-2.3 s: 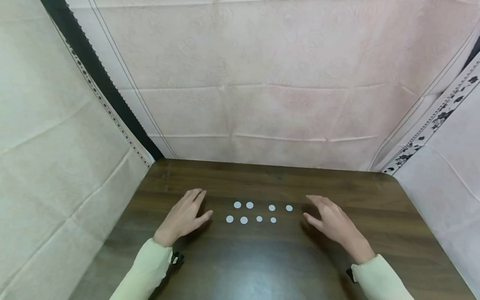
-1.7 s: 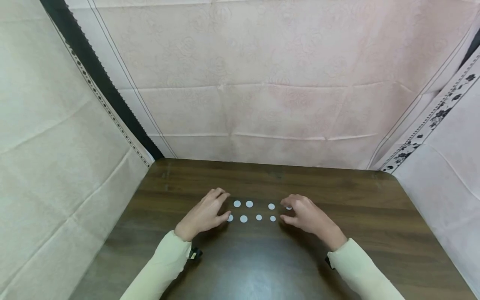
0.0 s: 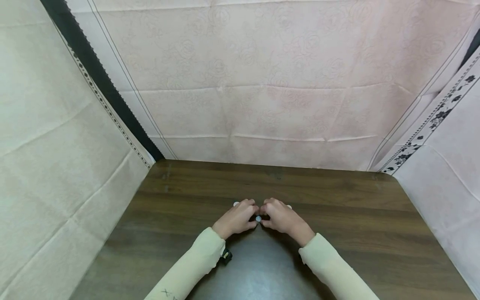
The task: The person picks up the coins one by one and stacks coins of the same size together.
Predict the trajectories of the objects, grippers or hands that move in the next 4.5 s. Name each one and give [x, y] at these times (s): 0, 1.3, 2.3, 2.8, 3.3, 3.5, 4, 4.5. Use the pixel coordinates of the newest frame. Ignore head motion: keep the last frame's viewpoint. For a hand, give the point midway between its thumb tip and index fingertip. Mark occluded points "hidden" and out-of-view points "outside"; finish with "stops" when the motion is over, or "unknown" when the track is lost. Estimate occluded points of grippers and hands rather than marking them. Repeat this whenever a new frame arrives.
small silver coin: [259, 219] [260, 231] [259, 240] stops
left hand: [256, 220] [257, 233] [255, 241] stops
right hand: [258, 221] [262, 235] [261, 242] [268, 234] [273, 225] stops

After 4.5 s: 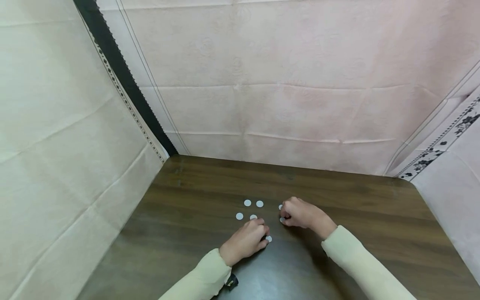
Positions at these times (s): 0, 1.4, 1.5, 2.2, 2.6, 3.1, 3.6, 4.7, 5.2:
small silver coin: [282, 220] [282, 223] [282, 223] [279, 229] [276, 233] [271, 239] stops
right hand: [283, 222] [285, 224] [284, 225] [281, 231] [279, 235] [276, 240] [274, 241] stops

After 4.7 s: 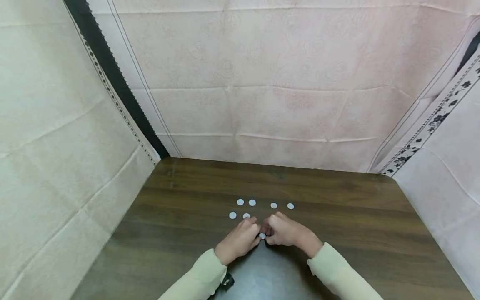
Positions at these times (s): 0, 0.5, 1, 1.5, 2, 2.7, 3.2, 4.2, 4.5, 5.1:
left hand: [256, 238] [256, 238] [256, 238] [255, 238] [255, 237] [251, 232] [236, 222] [231, 216] stops

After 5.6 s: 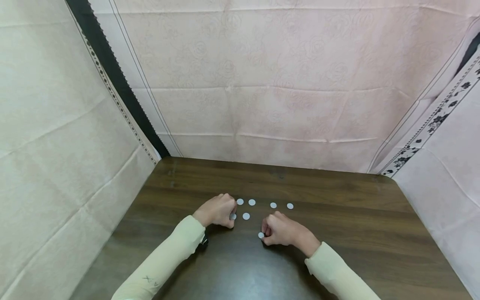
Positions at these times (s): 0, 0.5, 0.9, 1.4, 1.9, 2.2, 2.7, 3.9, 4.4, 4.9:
large silver coin: [233, 217] [231, 221] [231, 226] [231, 233] stops
left hand: [230, 220] [228, 223] [227, 228] [226, 234] stops
right hand: [263, 237] [263, 238] [263, 237] [262, 238] [262, 238] [262, 237] [262, 227] [245, 216] stops

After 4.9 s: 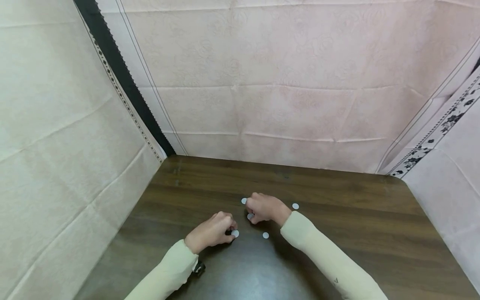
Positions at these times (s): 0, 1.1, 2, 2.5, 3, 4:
large silver coin: [251, 217] [249, 219] [246, 226] [241, 231] [238, 233] [236, 233]
right hand: [253, 218] [248, 222] [245, 229] [241, 233] [239, 235] [236, 235]

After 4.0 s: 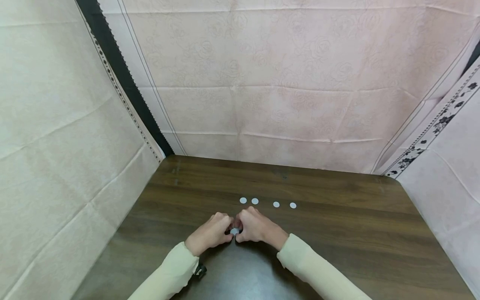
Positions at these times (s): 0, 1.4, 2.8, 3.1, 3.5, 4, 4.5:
right hand: [235, 233] [235, 233] [237, 233] [241, 229] [255, 224] [270, 214] [276, 208]

